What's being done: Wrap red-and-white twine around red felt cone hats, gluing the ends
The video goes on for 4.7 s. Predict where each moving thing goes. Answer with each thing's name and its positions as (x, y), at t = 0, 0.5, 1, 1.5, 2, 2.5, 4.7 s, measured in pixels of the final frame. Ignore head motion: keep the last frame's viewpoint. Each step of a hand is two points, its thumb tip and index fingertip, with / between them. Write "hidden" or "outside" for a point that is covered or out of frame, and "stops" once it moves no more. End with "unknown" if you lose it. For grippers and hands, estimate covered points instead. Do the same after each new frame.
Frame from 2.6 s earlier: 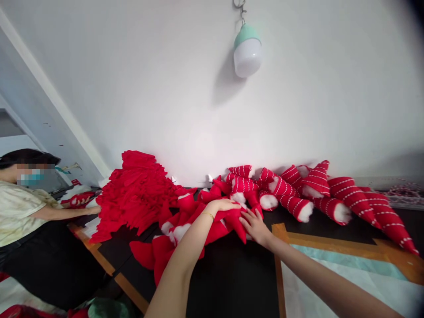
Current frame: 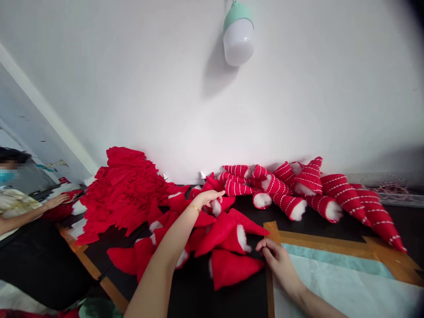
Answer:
twine-wrapped red cone hat: hidden (236, 200) (236, 200) (236, 200) (246, 203) (235, 201) (243, 210)
plain red felt cone hat: (233, 269) (233, 269) (233, 269) (233, 269) (233, 269) (233, 269) (250, 286)

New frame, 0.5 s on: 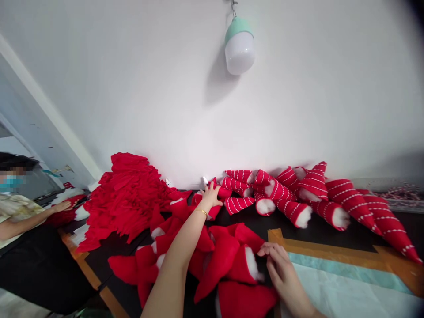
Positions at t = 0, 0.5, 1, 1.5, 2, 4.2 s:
twine-wrapped red cone hat: (238, 205) (238, 205) (238, 205) (250, 210) (238, 208) (247, 217)
plain red felt cone hat: (244, 300) (244, 300) (244, 300) (244, 300) (244, 300) (257, 301)
left hand: (225, 202)/(221, 190) (220, 195)/(217, 191) (211, 210)/(208, 207) (241, 225)/(249, 201) (267, 230)/(271, 221) (254, 317)/(256, 292)
right hand: (268, 260)/(259, 259) (267, 262)/(260, 264) (268, 263)/(262, 268) (268, 262)/(262, 267) (267, 266)/(259, 269) unknown

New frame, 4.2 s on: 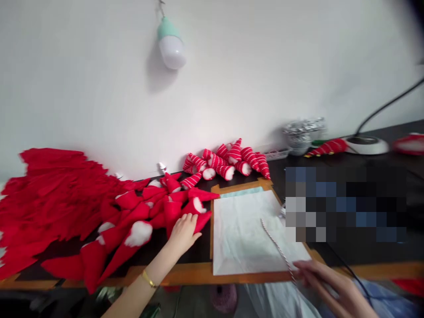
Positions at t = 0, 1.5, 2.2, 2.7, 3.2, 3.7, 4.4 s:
plain red felt cone hat: (197, 222) (253, 244) (257, 242) (257, 223) (271, 237) (270, 243) (274, 234)
white hot glue gun: (298, 218) (298, 218) (299, 207) (332, 236) (294, 233) (303, 236) (307, 228)
left hand: (199, 234)/(200, 223) (253, 235)/(252, 219) (263, 238)/(261, 228) (240, 200)/(250, 210) unknown

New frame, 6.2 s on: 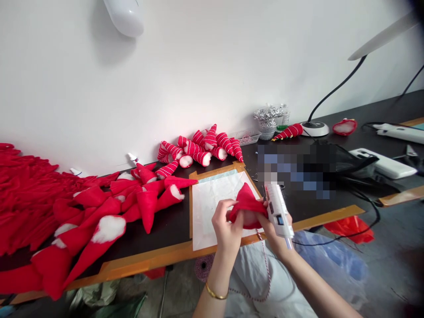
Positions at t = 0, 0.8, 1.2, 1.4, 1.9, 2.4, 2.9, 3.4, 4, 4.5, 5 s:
plain red felt cone hat: (246, 206) (235, 210) (232, 220) stops
white hot glue gun: (278, 210) (264, 211) (255, 213) (268, 218) (272, 249) (266, 243) (264, 242) (265, 241) (267, 243) (252, 209) (288, 219)
red-and-white twine: (262, 245) (262, 245) (262, 245) (262, 245) (262, 245) (262, 245) (262, 245) (262, 245) (262, 245) (262, 245) (264, 218)
left hand: (239, 210)/(238, 204) (223, 229)/(230, 230) (234, 215)/(221, 193) (238, 205)/(235, 197) (244, 221)/(234, 201) (243, 222)/(236, 203) (244, 221)/(235, 203) (244, 222)/(235, 203) (244, 221)/(234, 204) (230, 231)/(221, 218) (274, 235)/(276, 235)
right hand: (258, 213)/(262, 207) (246, 222)/(249, 206) (243, 220)/(240, 207) (251, 225)/(247, 213) (258, 242)/(261, 253) (255, 239)/(260, 249) (254, 238)/(256, 247) (253, 237)/(254, 244) (256, 239)/(259, 248) (256, 218)/(256, 218) (277, 226)/(279, 226)

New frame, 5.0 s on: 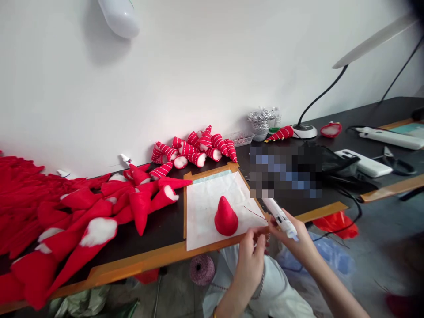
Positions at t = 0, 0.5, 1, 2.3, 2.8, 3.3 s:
white hot glue gun: (280, 217) (313, 238) (285, 221) (263, 233) stops
red-and-white twine: (255, 215) (253, 224) (227, 232) (205, 231) stops
left hand: (266, 232)/(268, 232) (253, 216)/(257, 231) (234, 228)/(233, 235) (220, 202)/(215, 208) stops
right hand: (269, 224)/(271, 224) (281, 235)/(289, 241) (253, 221)/(255, 227) (244, 235)/(245, 245) stops

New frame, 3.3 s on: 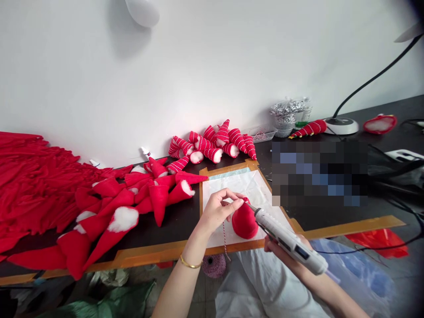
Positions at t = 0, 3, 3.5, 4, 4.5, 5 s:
plain red felt cone hat: (244, 220) (245, 221) (245, 220) (245, 221) (249, 225) (268, 249)
white hot glue gun: (289, 240) (288, 240) (288, 239) (291, 220) (262, 182) (263, 186)
red-and-white twine: (224, 231) (226, 231) (226, 231) (226, 232) (227, 233) (268, 204)
left hand: (244, 201)/(236, 205) (247, 203)/(245, 201) (247, 203)/(245, 200) (246, 203)/(244, 199) (244, 201)/(240, 197) (263, 247)/(259, 236)
right hand: (265, 241)/(268, 252) (267, 242)/(268, 251) (267, 239)/(270, 249) (272, 219)/(275, 225) (256, 194)/(255, 186) (263, 234)/(259, 213)

